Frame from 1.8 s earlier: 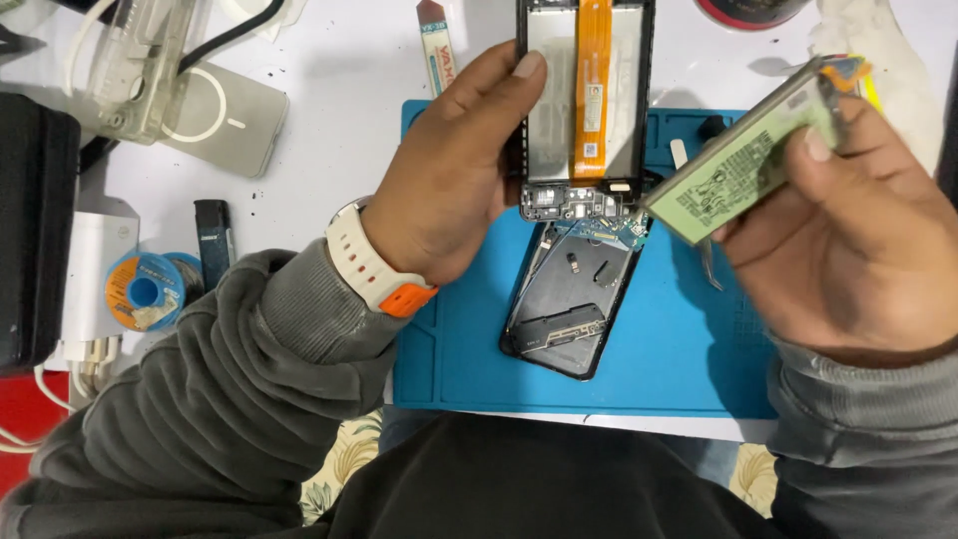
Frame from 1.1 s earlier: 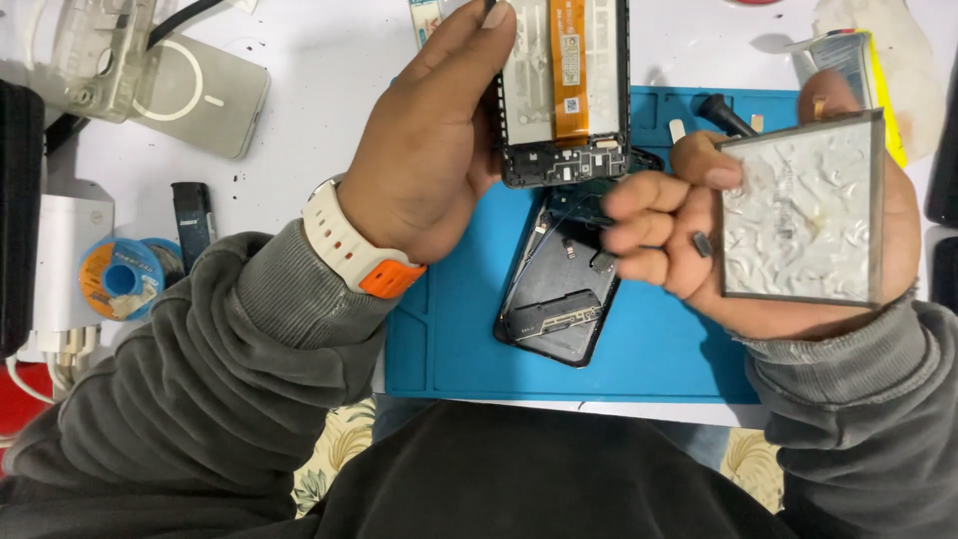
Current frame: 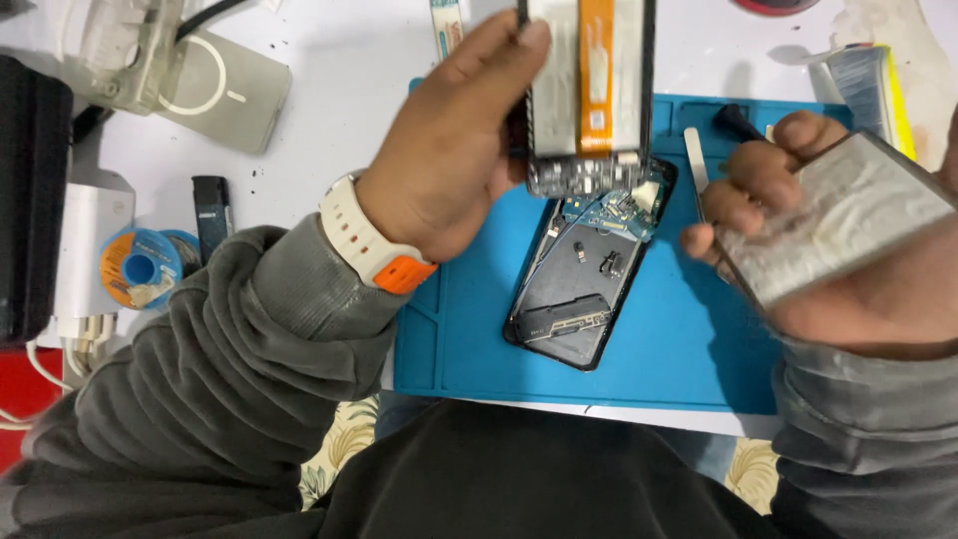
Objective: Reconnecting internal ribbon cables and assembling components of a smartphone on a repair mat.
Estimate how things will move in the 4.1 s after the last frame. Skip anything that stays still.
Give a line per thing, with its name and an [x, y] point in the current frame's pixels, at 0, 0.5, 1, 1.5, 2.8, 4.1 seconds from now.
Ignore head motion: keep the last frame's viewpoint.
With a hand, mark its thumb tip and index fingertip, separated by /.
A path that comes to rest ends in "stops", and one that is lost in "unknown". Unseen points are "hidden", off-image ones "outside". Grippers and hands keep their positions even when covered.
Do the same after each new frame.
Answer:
phone frame with orange ribbon cable: [588, 67] [624, 73] [619, 90] [633, 93] [664, 118] [530, 85]
phone battery: [835, 220] [870, 173] [791, 136] [734, 140] [654, 159] [524, 85]
left hand: [539, 45]/[571, 54] [596, 122]/[610, 83] [616, 154]/[608, 86] [641, 203]/[633, 86] [634, 170]/[655, 98] [514, 26]/[518, 52]
right hand: [888, 122]/[790, 150] outside/[839, 102] [827, 117]/[808, 100] [757, 159]/[778, 110] [690, 181]/[705, 197] [689, 177]/[683, 167]

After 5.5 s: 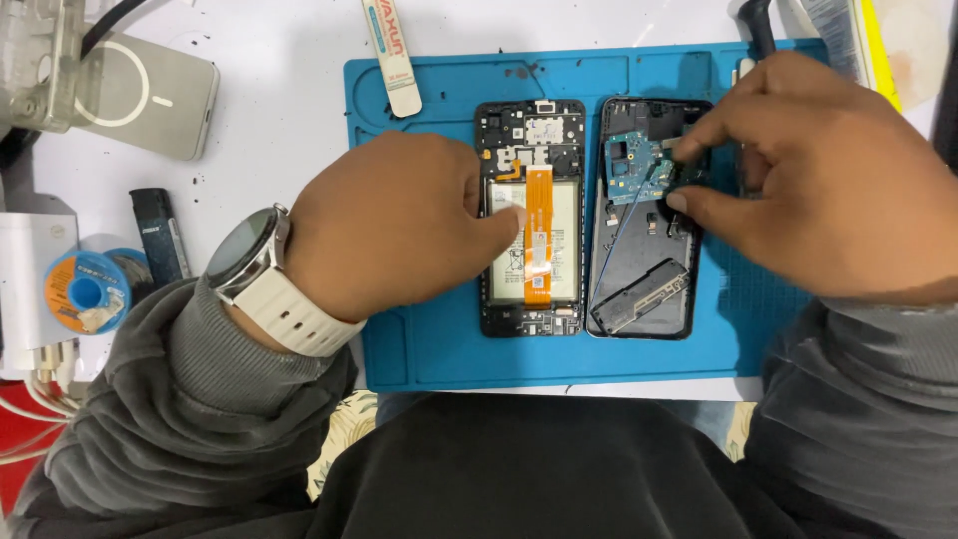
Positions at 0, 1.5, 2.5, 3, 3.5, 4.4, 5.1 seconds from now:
phone frame with orange ribbon cable: [531, 217] [541, 265] stops
phone battery: [533, 243] [534, 269] stops
blue-green motherboard: [638, 165] [659, 120] [598, 121] [607, 215] [629, 193] [568, 110] [578, 127]
small camera module: hidden hidden [658, 160] hidden hidden [642, 165] [629, 188]
left hand: [509, 209]/[437, 233] [642, 114]/[625, 146] [586, 174]/[574, 139] [596, 212]/[598, 222] [608, 209]/[634, 179] [560, 139]/[557, 27] [578, 164]/[567, 130]
right hand: [690, 201]/[687, 147] [702, 86]/[724, 58] [691, 160]/[692, 138] [683, 164]/[680, 140] [683, 161]/[683, 150] [649, 180]/[664, 147] [628, 196]/[648, 168]

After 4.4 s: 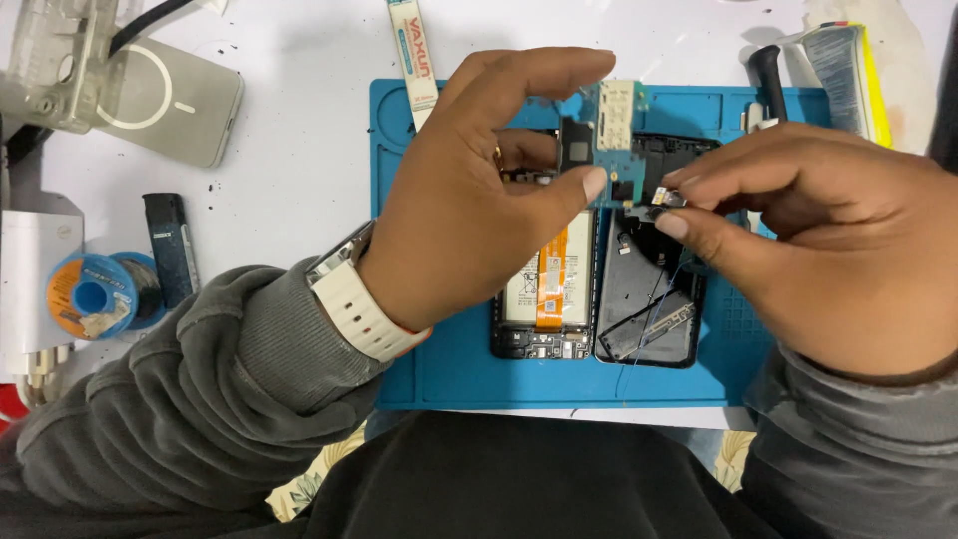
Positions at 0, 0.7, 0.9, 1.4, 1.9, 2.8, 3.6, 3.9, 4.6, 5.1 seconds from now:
blue-green motherboard: [605, 144] [613, 160] [603, 168] [599, 173] [610, 169] [630, 176] [635, 177] [625, 177] [616, 175] [615, 173]
small camera module: [668, 199] [653, 220] [650, 212] [628, 227] [631, 228] [637, 223] [638, 229] [629, 229] hidden hidden
left hand: [592, 170]/[603, 66] [612, 196]/[602, 162] [615, 201]/[607, 157] [612, 215]/[613, 168] [624, 221]/[616, 168] [628, 238]/[650, 145] [628, 233]/[631, 178] [623, 231]/[623, 182] [620, 225]/[605, 187] [616, 217]/[607, 181]
right hand: [674, 213]/[690, 183] [651, 227]/[674, 202] [655, 220]/[674, 189] [631, 240]/[634, 210] [636, 236]/[647, 220] [645, 228]/[661, 223] [640, 235]/[662, 228] [633, 234]/[653, 231] [633, 226]/[650, 233] [628, 226]/[650, 238]

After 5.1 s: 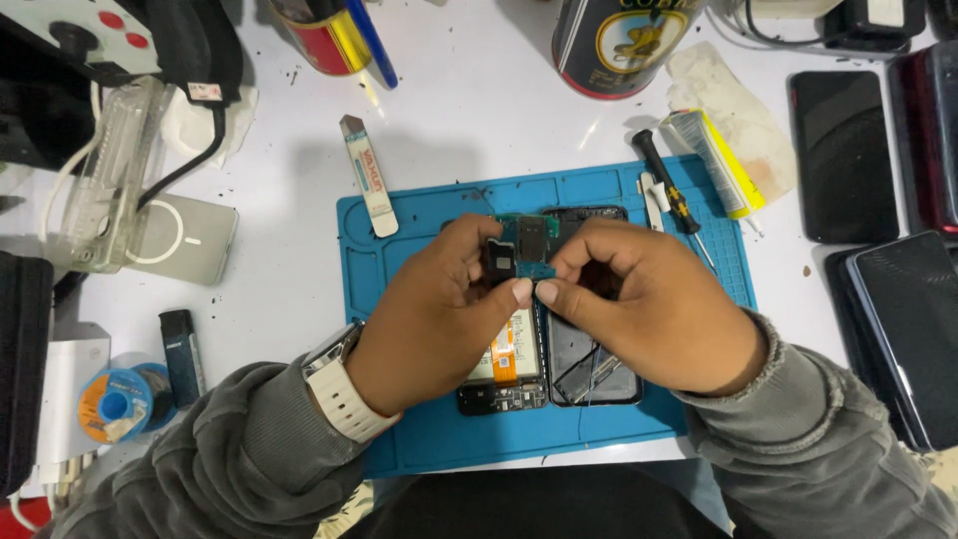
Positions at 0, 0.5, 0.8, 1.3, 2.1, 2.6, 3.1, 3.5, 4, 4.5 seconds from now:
blue-green motherboard: [522, 249] [519, 249] [517, 243] [498, 233] [503, 228] [485, 212] [481, 210] [494, 219] [471, 212] [411, 188]
small green charging board: hidden hidden hidden [615, 307] [615, 307] [621, 302] [626, 297] [624, 326] [667, 217] [634, 244]
thin blue antenna cable: [593, 374] [593, 374] [593, 374] [593, 374] [593, 374] [593, 374] [588, 350] [574, 357] [549, 279] [519, 184]
left hand: [526, 283]/[519, 255] [524, 284]/[518, 253] [521, 282]/[516, 256] [511, 266]/[503, 224] [505, 249]/[491, 228] [477, 229]/[467, 227] [472, 224]/[470, 221] [474, 228]/[468, 238] [470, 221]/[472, 213] [407, 196]/[407, 168]
right hand: [542, 288]/[561, 295] [543, 289]/[559, 296] [541, 282]/[556, 289] [582, 239]/[586, 245] [613, 265]/[592, 241] [596, 293]/[587, 276] [634, 325]/[621, 274] [629, 350]/[629, 331] [672, 217]/[696, 178] [651, 218]/[654, 182]

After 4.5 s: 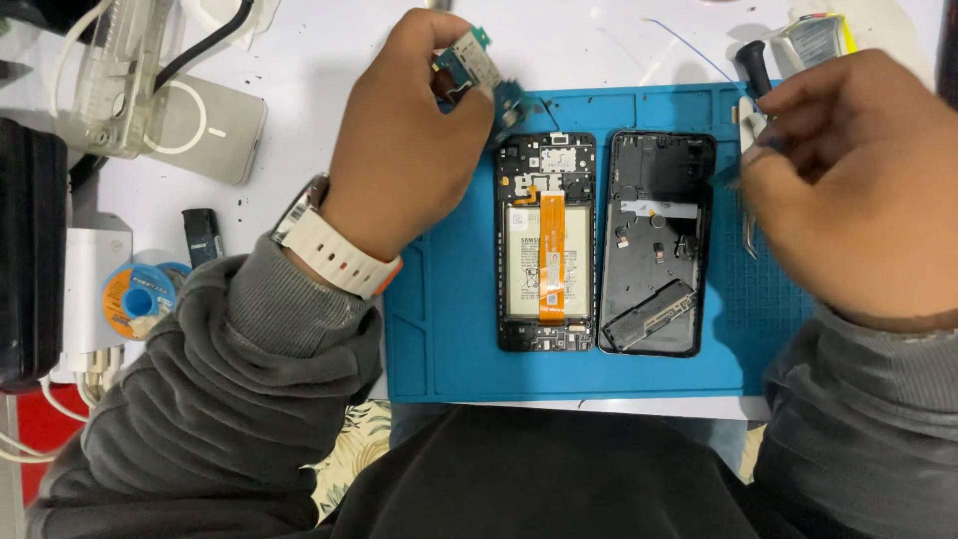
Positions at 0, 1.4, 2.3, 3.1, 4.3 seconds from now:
phone frame with orange ribbon cable: [545, 243] [548, 243] [567, 210] [571, 147] [619, 221]
phone battery: [545, 260] [548, 260] [560, 244] [576, 172] [612, 250]
blue-green motherboard: [479, 81] hidden hidden hidden [467, 161]
left hand: [474, 90]/[477, 54] [521, 300]/[527, 131] [564, 183]/[554, 116] [420, 79]/[557, 63] [511, 125]/[663, 163]
right hand: [758, 148]/[772, 102] [662, 215]/[667, 192] [688, 189]/[680, 147] [676, 229]/[682, 217] [711, 178]/[712, 160]

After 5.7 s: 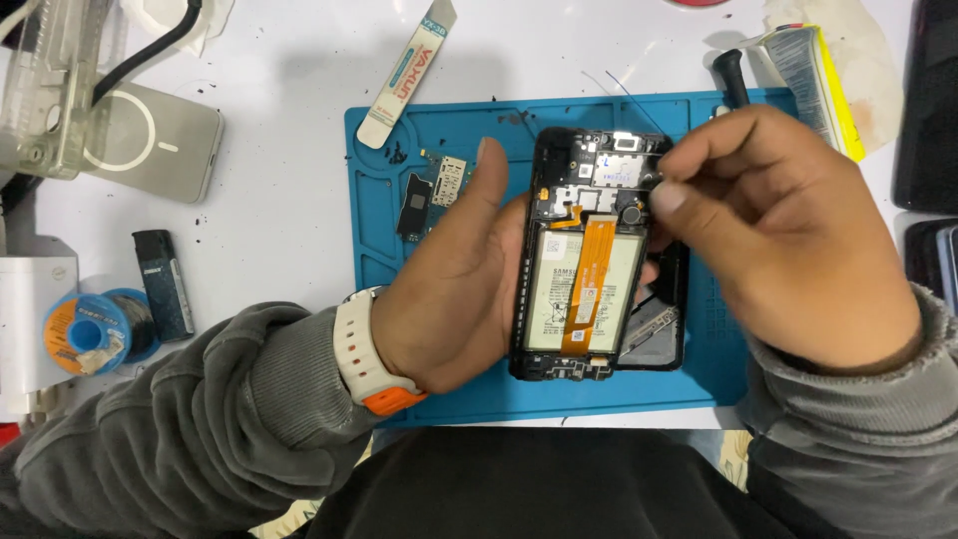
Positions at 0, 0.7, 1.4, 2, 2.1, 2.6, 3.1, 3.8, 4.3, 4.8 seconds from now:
phone frame with orange ribbon cable: [588, 255] [583, 237] [528, 171] [519, 163] [518, 162] [553, 197] [574, 234] [581, 238] [587, 248] [585, 256]
phone battery: [584, 292] [579, 274] [542, 204] [534, 192] [533, 191] [554, 232] [567, 270] [573, 279] [578, 287] [580, 295]
round black vibration motor: [630, 216] [628, 183] [561, 113] [550, 94] [549, 94] [589, 143] [620, 195] [628, 208] [636, 218] [642, 231]
small black phone component: hidden hidden hidden [667, 254] [664, 254] [652, 236] [676, 205] [719, 150] [703, 151] [667, 156]
left hand: [488, 149]/[643, 186] [469, 138]/[636, 163] [394, 105]/[561, 88] [380, 104]/[542, 75] [380, 101]/[545, 78] [436, 106]/[604, 132] [478, 134]/[638, 173] [489, 139]/[639, 167] [496, 145]/[655, 189] [507, 153]/[654, 197]
right hand: [657, 193]/[669, 174] [659, 169]/[696, 137] [673, 261]/[654, 239] [681, 276]/[671, 234] [682, 272]/[670, 237] [680, 244]/[670, 233] [719, 156]/[711, 139] [710, 149]/[737, 132] [704, 155]/[727, 133] [675, 151]/[695, 149]

